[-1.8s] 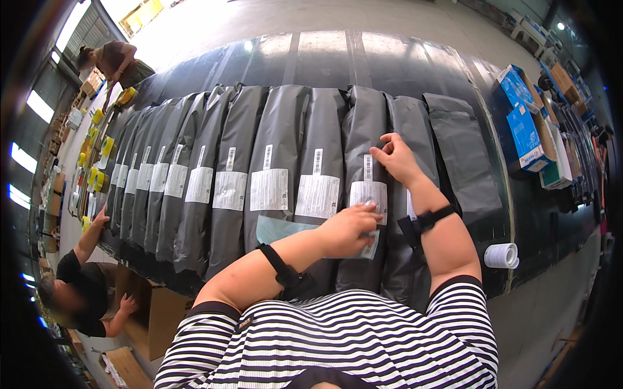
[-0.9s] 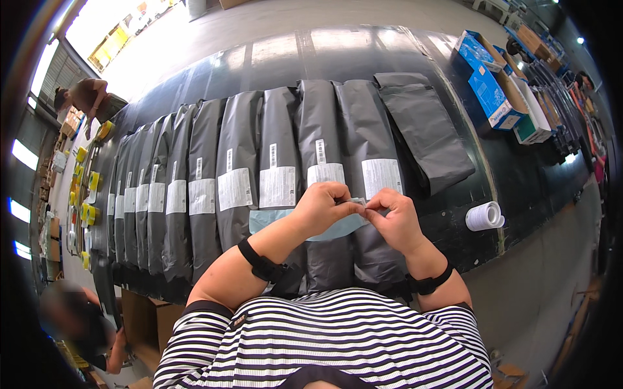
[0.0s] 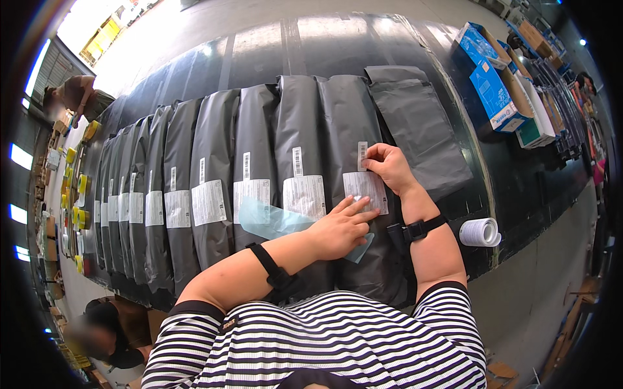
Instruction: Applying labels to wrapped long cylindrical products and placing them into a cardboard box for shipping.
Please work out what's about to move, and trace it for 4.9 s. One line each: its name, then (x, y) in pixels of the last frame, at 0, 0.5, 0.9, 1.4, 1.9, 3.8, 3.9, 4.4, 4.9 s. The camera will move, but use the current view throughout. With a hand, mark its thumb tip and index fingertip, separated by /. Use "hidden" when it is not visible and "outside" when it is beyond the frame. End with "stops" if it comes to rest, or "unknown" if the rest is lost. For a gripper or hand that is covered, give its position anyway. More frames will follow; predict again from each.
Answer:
small white barcode sticker: (362, 155) (362, 157) (359, 160) (361, 157) (352, 165) stops
right hand: (363, 162)/(364, 158) (362, 164)/(363, 161) (361, 169)/(364, 155) (353, 146)/(369, 131) (370, 180)/(379, 138) (314, 328)/(298, 322) (305, 327)/(291, 321) (205, 339)/(200, 332) (122, 214)/(135, 191)

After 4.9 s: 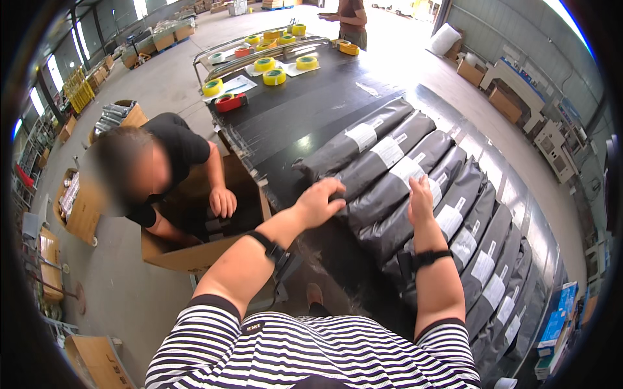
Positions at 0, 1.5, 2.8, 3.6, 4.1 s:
bunch of three long gray packages: (407, 172) (404, 177) (376, 186) (379, 186) (389, 189)
left hand: (343, 205)/(343, 191) (381, 174)/(367, 144) (353, 190)/(325, 167) (352, 191)/(324, 168) unknown
right hand: (409, 178)/(421, 175) (432, 189)/(440, 199) (399, 181)/(401, 180) stops

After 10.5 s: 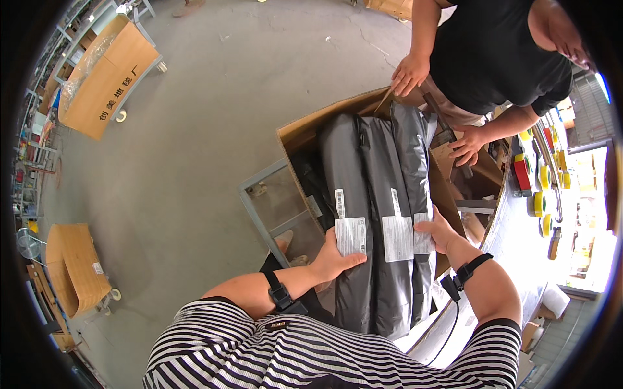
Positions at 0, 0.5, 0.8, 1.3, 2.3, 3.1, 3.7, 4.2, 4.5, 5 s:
bunch of three long gray packages: (389, 231) (390, 233) (384, 235) (347, 203) (349, 203) (345, 199) (340, 191) (338, 197) (346, 204) (348, 201)
left hand: (364, 259)/(343, 229) (370, 274)/(348, 247) (366, 267)/(349, 241) (319, 248)/(328, 228) (303, 245)/(312, 239) (300, 246)/(307, 243) stops
right hand: (415, 228)/(417, 206) (418, 221)/(407, 205) (409, 216)/(397, 204) (330, 235)/(345, 216) (334, 242)/(343, 227) (333, 186)/(337, 178) (322, 196)/(337, 183) (321, 211)/(333, 192) (319, 240)/(321, 221) (291, 191)/(287, 175)

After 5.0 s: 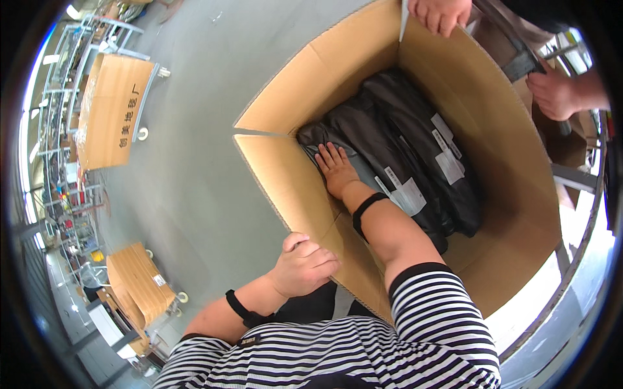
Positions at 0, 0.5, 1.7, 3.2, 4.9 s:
bunch of three long gray packages: (401, 175) (406, 171) (428, 181) (381, 340) hidden
pair of long gray packages: hidden hidden hidden (474, 385) (354, 205)
left hand: (327, 272)/(335, 270) (328, 270)/(338, 267) (319, 246)/(324, 242) outside/(479, 384) (355, 202)/(345, 173)
right hand: (324, 175)/(315, 154) (383, 185)/(394, 169) (369, 218)/(375, 197) outside (376, 242)/(387, 207)

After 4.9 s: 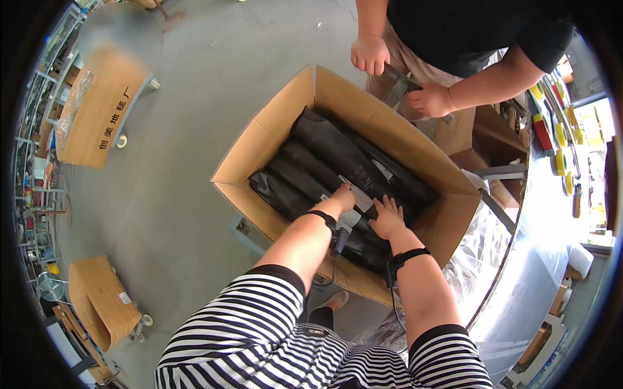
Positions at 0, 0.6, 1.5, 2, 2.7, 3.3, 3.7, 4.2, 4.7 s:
pair of long gray packages: (349, 205) (347, 198) (367, 200) (367, 200) (367, 200) (367, 200) (367, 200) hidden hidden
pair of long gray packages: outside outside outside outside (418, 384) (454, 309) (385, 188) (350, 192) (353, 201)
left hand: (353, 199)/(345, 179) (324, 262)/(326, 248) (312, 238)/(313, 230) (420, 335)/(432, 334) outside/(447, 387) (433, 335)/(446, 299) (363, 196)/(372, 191) (339, 204)/(345, 210) (318, 191)/(320, 186)
right hand: (371, 227)/(377, 203) (342, 165)/(342, 143) (384, 296)/(397, 270) outside outside (455, 349)/(483, 328) (393, 189)/(398, 157) (343, 189)/(351, 165) (369, 218)/(383, 193)

